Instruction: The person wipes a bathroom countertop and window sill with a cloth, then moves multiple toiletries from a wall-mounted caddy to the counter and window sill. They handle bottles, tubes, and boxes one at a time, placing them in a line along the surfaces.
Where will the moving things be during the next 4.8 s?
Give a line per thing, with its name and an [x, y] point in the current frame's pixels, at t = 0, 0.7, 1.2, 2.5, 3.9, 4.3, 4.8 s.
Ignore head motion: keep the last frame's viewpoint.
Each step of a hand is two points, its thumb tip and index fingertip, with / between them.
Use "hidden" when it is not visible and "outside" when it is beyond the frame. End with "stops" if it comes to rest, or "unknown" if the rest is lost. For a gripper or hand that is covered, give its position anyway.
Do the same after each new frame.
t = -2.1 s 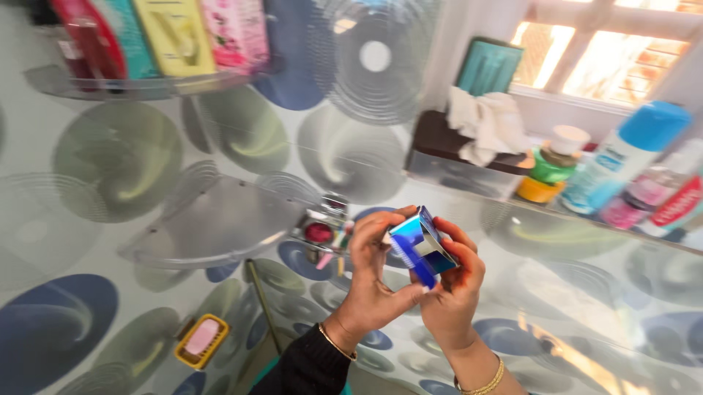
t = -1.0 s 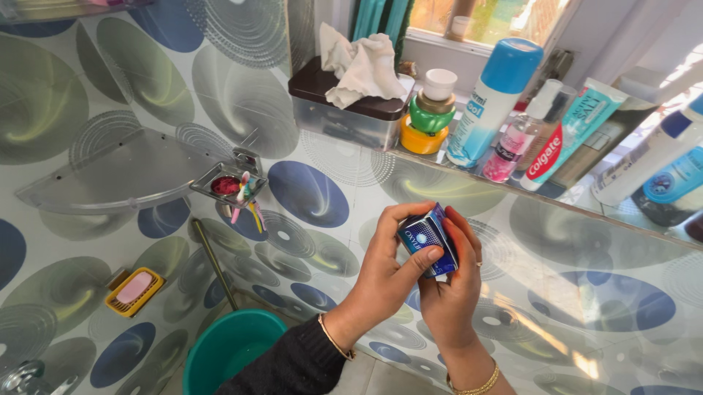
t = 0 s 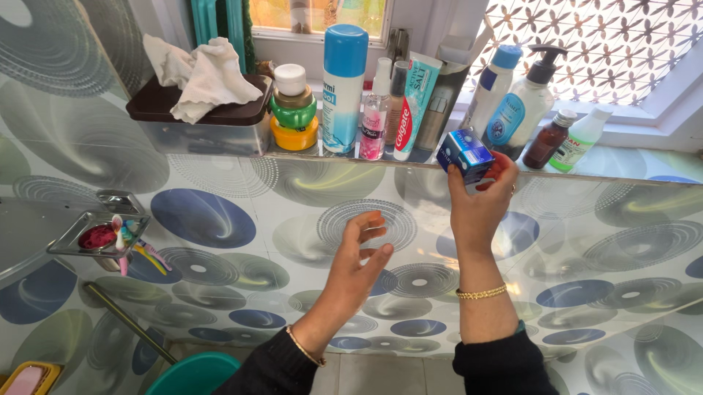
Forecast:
small blue box: [466, 157] [457, 142] stops
tall dark red lip gloss tube: hidden hidden hidden outside [335, 205] [513, 159] [496, 140]
short maroon lipstick with silver top: hidden hidden hidden outside [258, 209] [402, 212] [419, 198]
left hand: [390, 249]/[377, 214] [368, 247]/[361, 219] [313, 245]/[306, 217] outside [266, 226]/[256, 198] [409, 227]/[403, 201] [426, 212]/[417, 186]
right hand: [449, 169]/[490, 155] [438, 159]/[480, 145] [367, 190]/[396, 174] outside [326, 216]/[345, 203] [496, 167]/[518, 159] [484, 156]/[499, 150]

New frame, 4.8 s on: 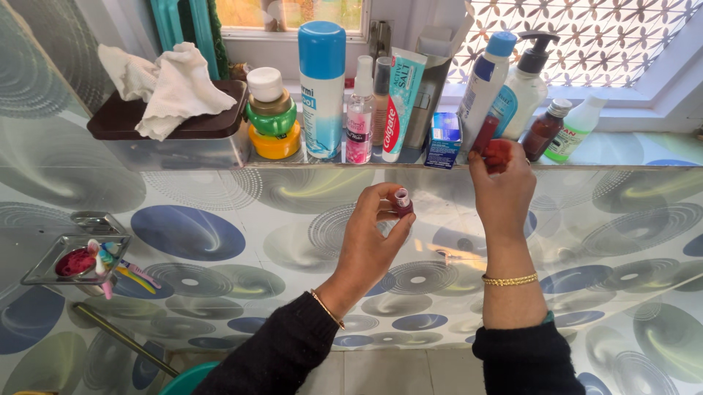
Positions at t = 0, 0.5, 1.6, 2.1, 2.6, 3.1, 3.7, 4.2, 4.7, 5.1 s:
short maroon lipstick with silver top: [403, 203] [434, 210] [509, 148] stops
small clear bottle with pink cap: hidden hidden hidden hidden outside outside outside outside [112, 219] [402, 252]
clear perfume bottle with black cap: outside outside outside outside outside outside outside outside outside [369, 239]
left hand: [411, 218]/[401, 190] [443, 227]/[428, 191] [390, 255]/[376, 223] [156, 253]/[123, 221] outside outside outside outside outside [367, 263]/[358, 224]
right hand: [472, 153]/[488, 145] [436, 235]/[446, 209] [499, 160]/[528, 152] [171, 226]/[175, 209] outside outside outside outside [107, 232]/[113, 204] [383, 264]/[385, 246]

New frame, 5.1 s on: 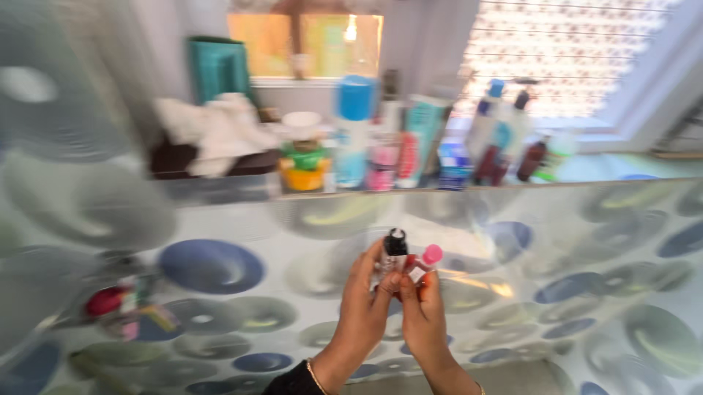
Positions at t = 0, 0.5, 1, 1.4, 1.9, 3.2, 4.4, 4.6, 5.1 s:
small clear bottle with pink cap: [423, 264] [649, 198] [621, 148] [616, 143] [620, 143] hidden hidden hidden hidden
clear perfume bottle with black cap: [393, 255] [613, 185] [606, 152] [595, 148] [602, 146] stops
pink carton: outside outside outside outside outside outside outside outside [223, 249]
left hand: [398, 275]/[385, 240] [617, 197]/[607, 167] [601, 170]/[621, 127] [598, 174]/[620, 132] [566, 250]/[597, 206] outside outside outside [178, 316]/[179, 280]
right hand: [406, 278]/[404, 261] [616, 209]/[622, 201] [605, 163]/[615, 151] [598, 165]/[612, 150] [601, 168]/[623, 153] outside outside outside [214, 316]/[230, 263]

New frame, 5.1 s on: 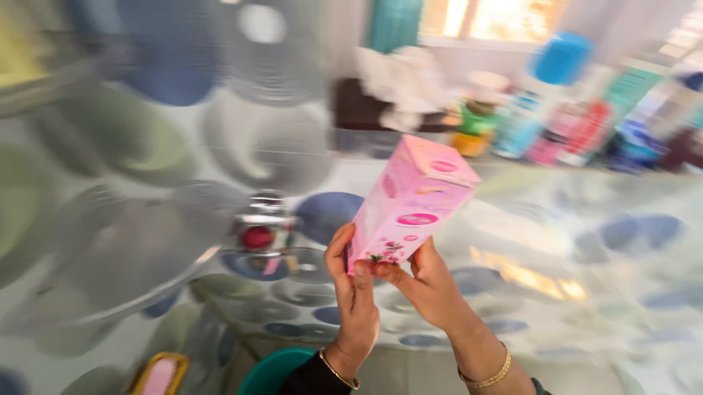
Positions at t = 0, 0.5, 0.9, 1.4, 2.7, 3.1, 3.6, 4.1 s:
pink carton: [409, 206] outside outside outside hidden hidden hidden hidden
yellow Vaseline pump bottle: [15, 46] [15, 46] [15, 46] [15, 46] [15, 46] outside outside [517, 171]
left hand: [359, 263]/[350, 231] outside/[700, 249] outside outside [92, 234]/[40, 190] [29, 245]/outside [114, 229]/[77, 198] [452, 222]/[444, 188]
right hand: [382, 269]/[394, 221] outside outside outside [136, 156]/[134, 90] [7, 25]/outside outside [496, 214]/[511, 177]

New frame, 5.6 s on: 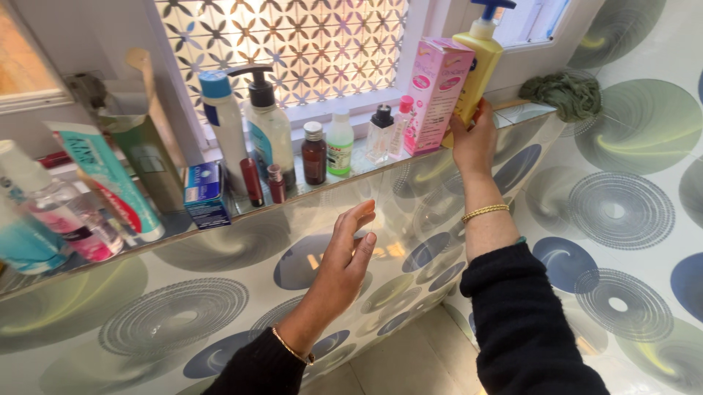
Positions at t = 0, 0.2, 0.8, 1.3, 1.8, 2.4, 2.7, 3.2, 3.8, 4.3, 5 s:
white shampoo bottle: hidden hidden hidden hidden hidden hidden hidden hidden hidden outside [468, 243]
left hand: [374, 235]/[372, 203] [361, 240]/[358, 205] [45, 336]/[15, 277] unknown
right hand: [452, 116]/[475, 96] [458, 120]/[490, 100] [68, 294]/[64, 241] unknown

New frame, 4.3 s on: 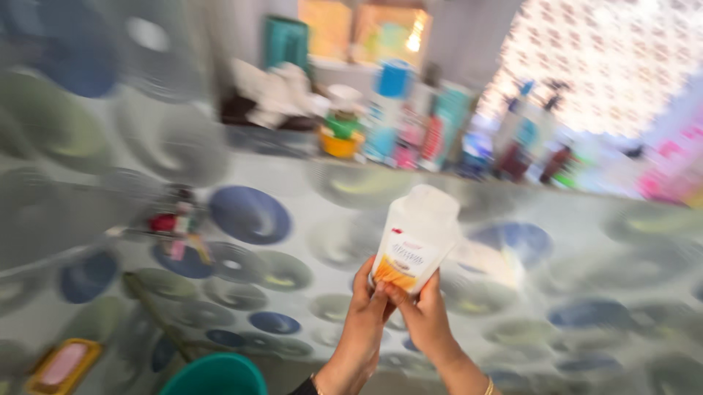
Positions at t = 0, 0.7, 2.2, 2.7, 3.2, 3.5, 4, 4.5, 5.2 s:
white shampoo bottle: [415, 241] outside [666, 115] [638, 118] [638, 118] hidden hidden hidden hidden
left hand: [380, 284]/[378, 260] [599, 304]/[593, 278] [573, 222]/[574, 209] [563, 253]/[568, 243] [446, 262]/[450, 246] [303, 261]/[300, 242] [7, 214]/outside outside outside
right hand: [389, 287]/[409, 260] [624, 285]/[653, 274] [607, 168]/[660, 147] [572, 204]/[613, 178] [457, 238]/[474, 203] [313, 242]/[321, 200] [62, 193]/[60, 148] outside outside

